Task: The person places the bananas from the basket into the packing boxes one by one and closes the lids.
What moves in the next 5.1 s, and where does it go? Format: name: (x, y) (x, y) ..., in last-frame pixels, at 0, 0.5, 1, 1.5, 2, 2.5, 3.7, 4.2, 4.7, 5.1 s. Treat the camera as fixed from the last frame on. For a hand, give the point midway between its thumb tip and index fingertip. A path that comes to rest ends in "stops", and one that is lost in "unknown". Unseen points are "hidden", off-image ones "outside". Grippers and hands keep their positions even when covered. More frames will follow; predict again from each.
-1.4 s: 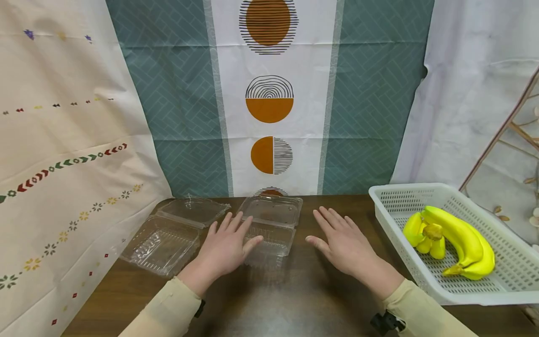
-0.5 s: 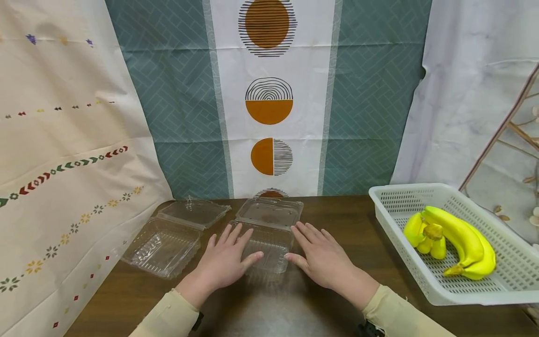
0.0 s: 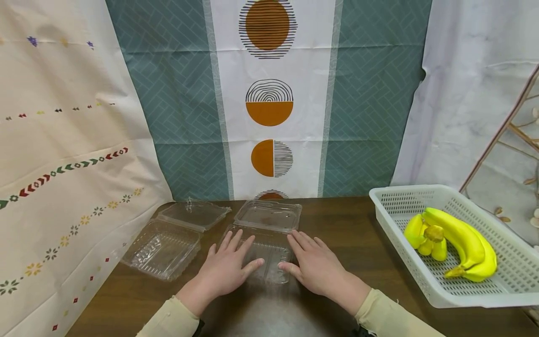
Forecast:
clear plastic clamshell box: (264, 239) (265, 239) (270, 238) (271, 237) (275, 235) (284, 234) hidden (301, 232) stops
right hand: (282, 252) (283, 252) (290, 251) (294, 248) (303, 245) (311, 243) unknown

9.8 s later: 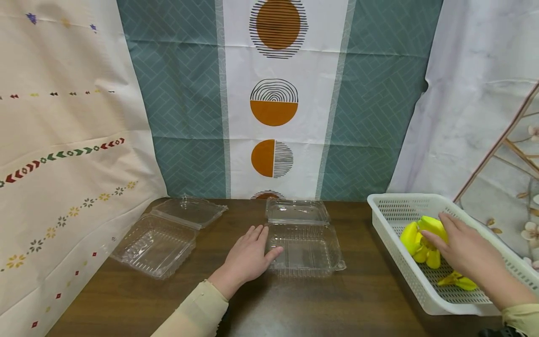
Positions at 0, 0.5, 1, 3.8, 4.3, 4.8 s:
bunch of long yellow bananas: (460, 249) (460, 249) (460, 249) (463, 244) (463, 231) (458, 222)
right hand: (433, 221) (442, 221) (452, 226) (467, 243) (473, 229) (467, 217)

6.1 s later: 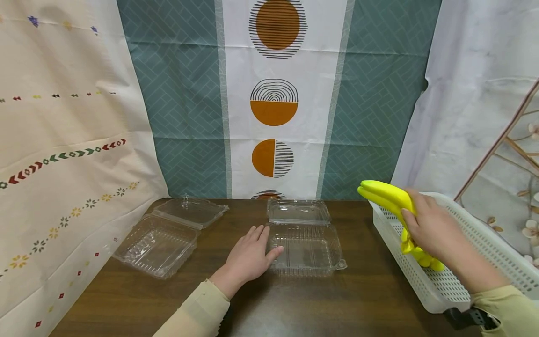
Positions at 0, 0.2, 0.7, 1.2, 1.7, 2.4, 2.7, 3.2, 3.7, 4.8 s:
bunch of long yellow bananas: (403, 206) (392, 206) (371, 210) (349, 213) (331, 218) (319, 225) (315, 226) (309, 231) (306, 234) (304, 236)
right hand: (402, 200) (391, 201) (369, 205) (348, 209) (331, 213) (316, 220) (312, 221) (305, 227) (302, 231) (299, 232)

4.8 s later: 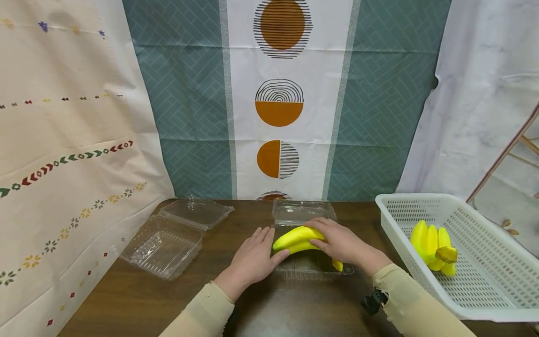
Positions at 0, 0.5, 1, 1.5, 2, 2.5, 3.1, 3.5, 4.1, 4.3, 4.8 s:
left hand: (278, 241) (278, 241) (278, 241) (278, 240) (278, 234) (278, 224) unknown
right hand: (304, 234) (305, 234) (316, 228) (323, 224) (328, 223) (331, 223) (331, 221) (332, 223) (331, 221) stops

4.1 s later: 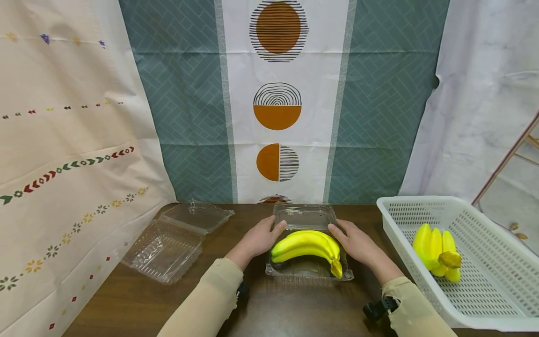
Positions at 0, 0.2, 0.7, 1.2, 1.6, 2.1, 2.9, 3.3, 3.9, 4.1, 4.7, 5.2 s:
left hand: (277, 221) (278, 220) (278, 217) (277, 213) (276, 210) (274, 205) (272, 206) (270, 209) (272, 218) (272, 221) (271, 229) (273, 233)
right hand: (330, 224) (330, 223) (331, 220) (333, 217) (335, 212) (337, 208) (341, 209) (342, 213) (344, 221) (344, 223) (345, 229) (345, 234)

